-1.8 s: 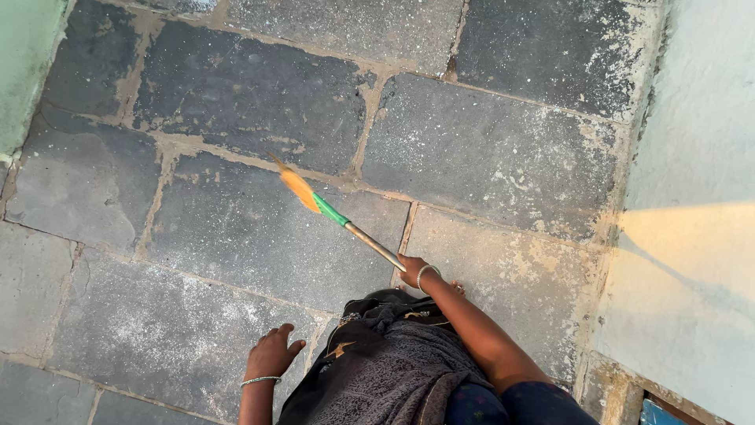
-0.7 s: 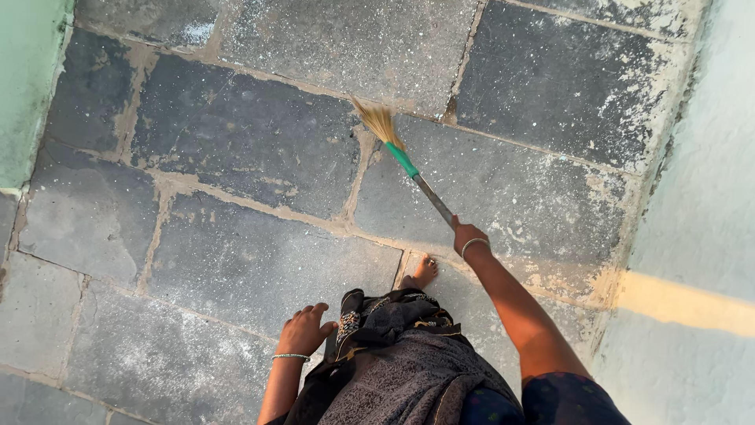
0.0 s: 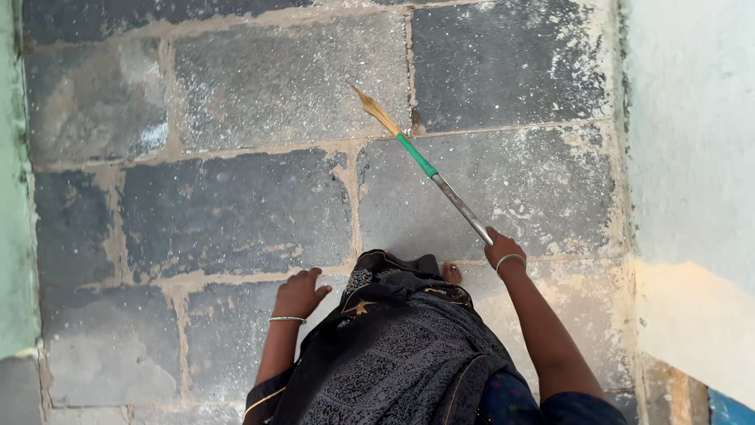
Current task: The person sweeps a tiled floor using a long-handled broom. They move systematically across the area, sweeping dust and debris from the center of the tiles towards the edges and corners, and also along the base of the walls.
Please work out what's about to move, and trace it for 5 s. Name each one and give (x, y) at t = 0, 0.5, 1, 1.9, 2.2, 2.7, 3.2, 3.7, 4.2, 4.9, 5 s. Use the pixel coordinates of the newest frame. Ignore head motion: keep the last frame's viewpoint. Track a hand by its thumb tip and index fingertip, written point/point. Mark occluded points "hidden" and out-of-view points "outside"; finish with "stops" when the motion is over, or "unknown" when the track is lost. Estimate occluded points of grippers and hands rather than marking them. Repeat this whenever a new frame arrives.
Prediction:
grass broom with green collar and metal handle: (429, 171) (531, 320) (416, 215) (507, 228) (362, 198) (542, 276) (558, 191) (517, 147) (637, 305) (564, 117) (598, 151)
left hand: (330, 291)/(319, 274) (316, 263)/(311, 244) (299, 274)/(293, 256) (310, 261)/(304, 245) (309, 265)/(303, 249) (328, 249)/(322, 232) (373, 212)/(366, 195) (421, 179)/(413, 164) (445, 164)/(437, 150) (461, 145)/(453, 132) (455, 145)/(446, 131)
right hand: (488, 245)/(490, 227) (490, 354)/(488, 362) (397, 268)/(403, 262) (464, 263)/(470, 262) (403, 244)/(401, 230) (488, 329)/(498, 330) (517, 230)/(519, 236) (526, 237)/(537, 220) (596, 296)/(593, 299) (560, 202)/(572, 190) (569, 222)/(581, 218)

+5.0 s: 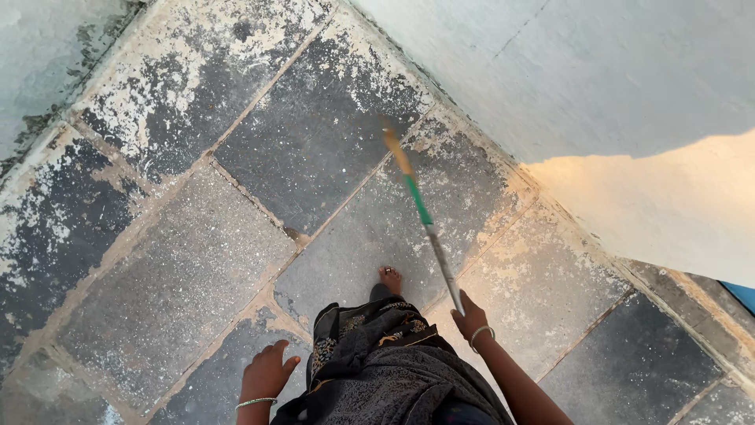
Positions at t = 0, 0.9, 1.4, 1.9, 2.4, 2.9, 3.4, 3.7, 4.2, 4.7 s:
grass broom with green collar and metal handle: (425, 218) (437, 241) (451, 162) (316, 128) (271, 193) (408, 159) (324, 41) outside (196, 72) (289, 37)
left hand: (298, 358)/(285, 343) (286, 340)/(273, 326) (236, 263)/(226, 249) (219, 236)/(211, 223) (207, 236)/(198, 225) (189, 214)/(180, 204) (161, 183)/(152, 178) (150, 136)/(143, 133) (149, 119)/(141, 118) (142, 198)/(134, 197)
right hand: (446, 306)/(455, 287) (471, 336)/(480, 327) (427, 201)/(432, 207) (359, 198)/(363, 178) (311, 217)/(313, 214) (387, 229)/(399, 221) (324, 90)/(332, 97) (329, 48)/(337, 45) (254, 84)/(255, 76) (295, 92)/(306, 93)

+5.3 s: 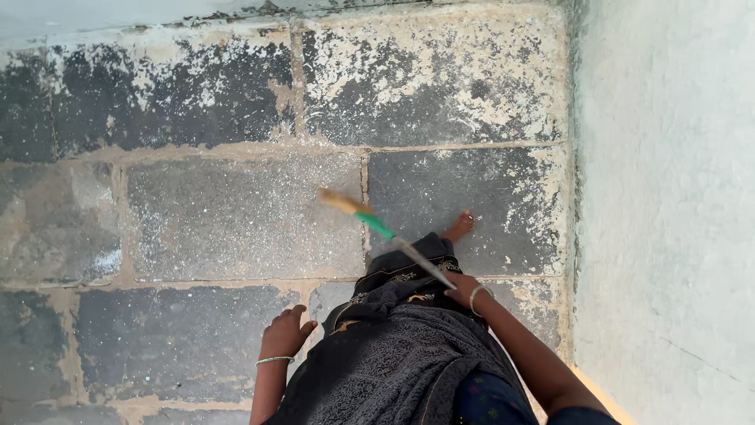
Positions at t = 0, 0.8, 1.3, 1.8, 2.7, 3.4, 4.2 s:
grass broom with green collar and metal handle: (388, 235) (406, 241) (401, 263) (541, 284) (599, 55) outside (515, 5)
left hand: (315, 324)/(302, 308) (318, 346)/(305, 331) (324, 328)/(312, 312) (337, 271)/(326, 254) (414, 107)/(400, 96) (422, 95)/(407, 88) (424, 90)/(406, 86)
right hand: (443, 291)/(440, 267) (442, 315)/(447, 284) (450, 303)/(446, 291) (505, 324)/(513, 321) (584, 122)/(584, 122) (600, 42)/(602, 46) (572, 64)/(571, 53)

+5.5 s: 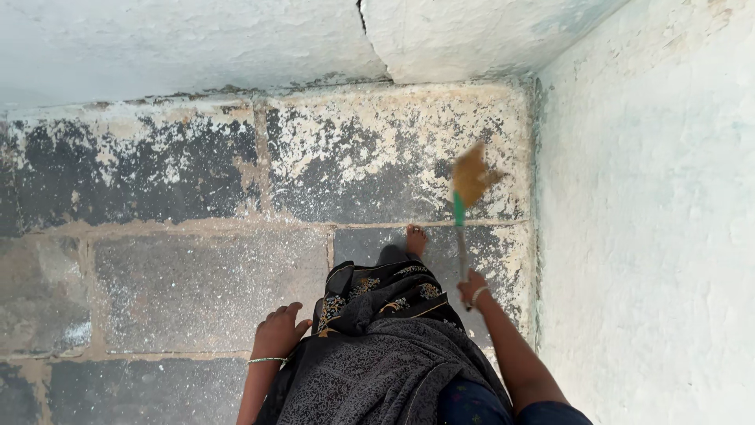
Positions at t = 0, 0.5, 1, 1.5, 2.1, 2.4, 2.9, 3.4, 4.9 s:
grass broom with green collar and metal handle: (459, 221) (359, 235) (356, 286) (311, 278) (276, 345) (303, 355) (312, 274) (348, 263) (261, 220)
left hand: (309, 323)/(298, 306) (263, 390)/(250, 373) (262, 419)/(249, 403) outside outside outside outside outside (213, 382)/(204, 374)
right hand: (454, 280)/(460, 273) (399, 307)/(405, 287) (372, 339)/(374, 334) (351, 344)/(354, 324) (342, 378)/(338, 351) (339, 391)/(343, 381) (373, 330)/(375, 318) (350, 307)/(363, 290) (320, 274)/(321, 249)

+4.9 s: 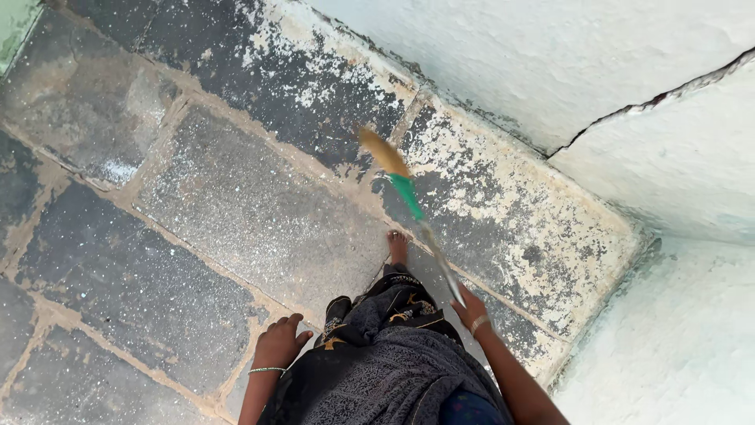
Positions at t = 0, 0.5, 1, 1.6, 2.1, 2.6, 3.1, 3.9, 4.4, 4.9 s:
grass broom with green collar and metal handle: (418, 215) (560, 237) (395, 160) (458, 194) (442, 174) (412, 131) (358, 107) (336, 192) (260, 248) (355, 282)
left hand: (310, 334)/(299, 319) (329, 299)/(318, 283) (329, 289)/(318, 275) (324, 295)/(312, 282) (303, 308)/(293, 295) (281, 354)/(268, 346) (282, 344)/(271, 337) (252, 396)/(241, 387) (236, 416)/(227, 404) (224, 417)/(215, 404)
right hand: (446, 298)/(454, 276) (523, 267)/(525, 269) (442, 237)/(447, 216) (440, 251)/(449, 246) (456, 254)/(466, 234) (400, 176)/(402, 179) (377, 170)/(380, 168) (349, 252)/(353, 245) (315, 294)/(316, 274) (350, 324)/(353, 326)

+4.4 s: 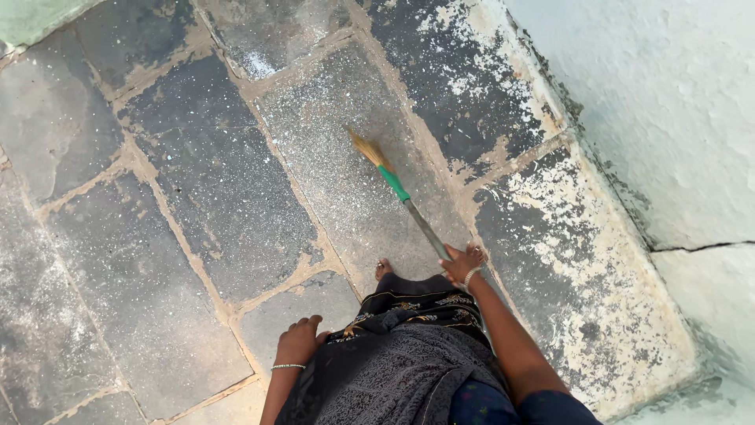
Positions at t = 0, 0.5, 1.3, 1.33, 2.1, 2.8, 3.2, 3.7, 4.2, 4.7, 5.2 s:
grass broom with green collar and metal handle: (403, 196) (476, 271) (522, 383) (529, 408) (344, 301) (309, 332) (261, 276) (275, 341) (279, 305) (223, 360) outside
left hand: (327, 334)/(318, 319) (316, 330)/(308, 313) (322, 390)/(319, 371) (321, 394)/(319, 375) (198, 423)/(204, 406) (131, 407)/(131, 390) (128, 404)/(128, 386) (123, 401)/(123, 384) (132, 403)/(133, 386) outside/(128, 424) outside
right hand: (437, 262)/(440, 245) (453, 307)/(453, 310) outside outside (330, 356)/(336, 347) (278, 365)/(285, 367) (268, 362)/(287, 342) (253, 377)/(258, 381) (262, 395)/(285, 375) (228, 421)/(242, 403) outside

